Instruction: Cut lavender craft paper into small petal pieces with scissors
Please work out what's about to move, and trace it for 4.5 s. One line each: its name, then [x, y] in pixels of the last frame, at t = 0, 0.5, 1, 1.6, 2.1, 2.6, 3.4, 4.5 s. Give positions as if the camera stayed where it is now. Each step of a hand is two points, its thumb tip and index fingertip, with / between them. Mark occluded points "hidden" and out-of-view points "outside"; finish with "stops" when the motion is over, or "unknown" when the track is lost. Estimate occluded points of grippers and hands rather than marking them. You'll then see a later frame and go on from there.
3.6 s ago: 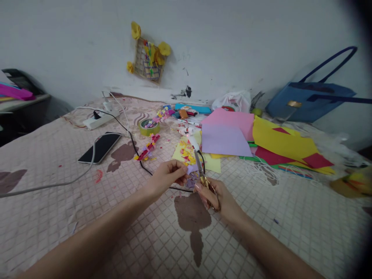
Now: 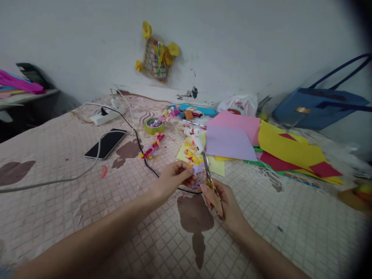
gold-handled scissors: [209, 181] [216, 174] [213, 175] [204, 189] [203, 188] stops
small lavender paper piece: [195, 170] [202, 186] [198, 176] [192, 167] stops
left hand: [196, 170]/[192, 173] [205, 186]/[199, 189] [200, 176]/[195, 181] [193, 166]/[191, 169] stops
right hand: [201, 186]/[204, 197] [205, 182]/[205, 187] [205, 180]/[207, 194] [198, 189]/[201, 203] stops

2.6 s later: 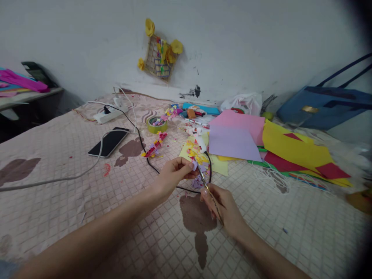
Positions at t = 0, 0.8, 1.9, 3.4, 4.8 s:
gold-handled scissors: [206, 188] [207, 188] [206, 186] [212, 178] [210, 185]
small lavender paper piece: [195, 165] [194, 165] [195, 165] [203, 177] [196, 165]
left hand: [196, 165]/[193, 168] [196, 165]/[193, 169] [196, 165]/[192, 168] [203, 175]/[203, 177] [196, 165]/[194, 169]
right hand: [201, 189]/[203, 202] [201, 190]/[204, 204] [203, 189]/[202, 203] [213, 179]/[205, 194] [205, 187]/[209, 203]

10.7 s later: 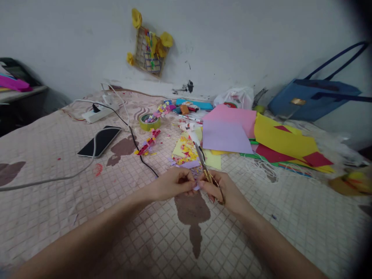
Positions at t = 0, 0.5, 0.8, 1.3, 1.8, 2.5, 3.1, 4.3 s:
gold-handled scissors: [206, 172] [210, 169] [207, 170] [200, 180] stops
small lavender paper piece: [197, 186] [196, 177] [192, 166] [185, 157] stops
left hand: [200, 184]/[195, 189] [201, 179]/[196, 183] [193, 168]/[190, 172] [185, 158]/[184, 162] stops
right hand: [199, 182]/[201, 186] [201, 176]/[201, 181] [203, 173]/[202, 187] [195, 183]/[199, 196] stops

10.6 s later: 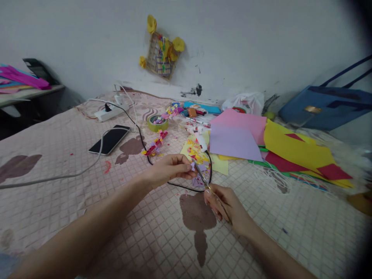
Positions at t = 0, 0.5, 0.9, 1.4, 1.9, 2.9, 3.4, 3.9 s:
small lavender paper piece: [193, 167] [193, 167] [191, 168] [190, 172] [190, 174] stops
left hand: [194, 167]/[191, 169] [193, 167]/[190, 169] [191, 168]/[188, 169] [191, 175]/[187, 173] stops
right hand: [205, 191]/[211, 206] [205, 191]/[211, 206] [205, 193]/[214, 207] [210, 195]/[214, 210] [211, 197]/[220, 211] [212, 198]/[224, 211] [212, 199]/[226, 211] [212, 192]/[220, 205]

